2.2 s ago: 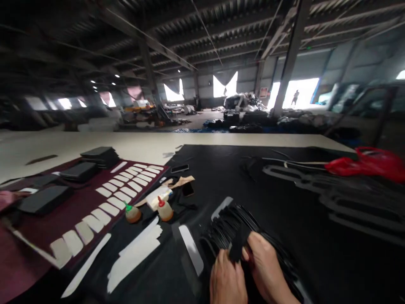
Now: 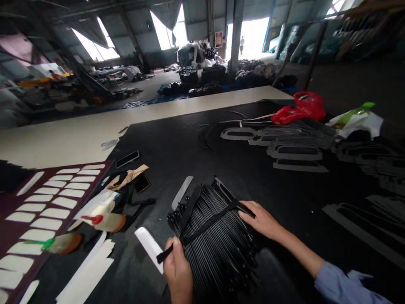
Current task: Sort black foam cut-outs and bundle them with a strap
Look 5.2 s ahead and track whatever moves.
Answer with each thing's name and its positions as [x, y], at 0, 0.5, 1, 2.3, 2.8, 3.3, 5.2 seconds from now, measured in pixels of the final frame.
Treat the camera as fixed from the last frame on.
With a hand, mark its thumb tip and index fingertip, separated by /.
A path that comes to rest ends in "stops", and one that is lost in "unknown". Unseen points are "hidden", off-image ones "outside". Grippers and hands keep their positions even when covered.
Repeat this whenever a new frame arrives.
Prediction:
large bundle of black foam cut-outs: [215, 241] [226, 228] [218, 231] [218, 192] stops
black fabric strap: [209, 222] [218, 204] [211, 214] hidden hidden [194, 228] hidden
left hand: [179, 237]/[183, 249] [179, 216]/[190, 228] [186, 218]/[191, 227] unknown
right hand: [240, 212]/[238, 203] [261, 197]/[252, 193] [235, 209]/[231, 201] unknown

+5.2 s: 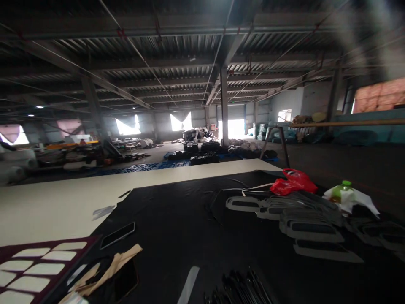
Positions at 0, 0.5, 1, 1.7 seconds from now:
large bundle of black foam cut-outs: [237, 291] [237, 291] outside outside

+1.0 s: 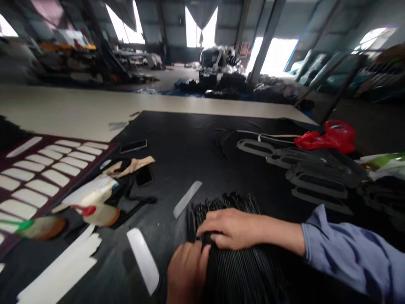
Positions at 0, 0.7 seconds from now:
black fabric strap: [208, 241] [218, 251]
left hand: [205, 254]/[207, 256] [199, 274]/[196, 298]
right hand: [214, 244]/[201, 243] [217, 239]/[220, 233]

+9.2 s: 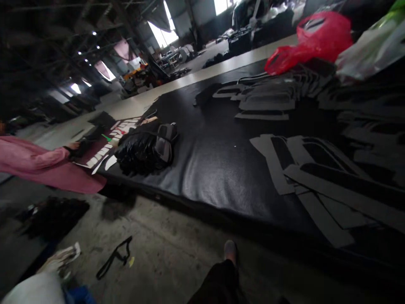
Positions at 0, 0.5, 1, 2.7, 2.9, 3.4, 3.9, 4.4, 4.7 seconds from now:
black fabric strap: hidden [272, 224] [240, 157] [210, 153] stops
small stack of black and grey foam cut-outs: [316, 182] [316, 182] [316, 182] [312, 164] [309, 163] [292, 158] [276, 152] [258, 148] [257, 153]

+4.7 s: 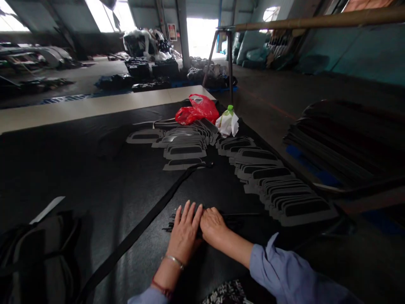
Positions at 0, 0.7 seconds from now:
single black foam cut-out: [244, 215] [228, 192]
left hand: [199, 236]/[201, 209] [196, 223]/[199, 215]
right hand: [203, 229]/[198, 217] [237, 203]/[233, 203]

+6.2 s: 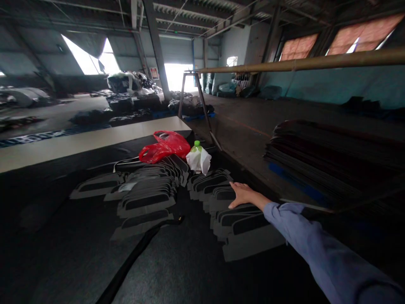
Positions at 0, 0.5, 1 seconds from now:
bunch of grey and black foam cut-outs: [237, 207] [219, 211] [196, 217]

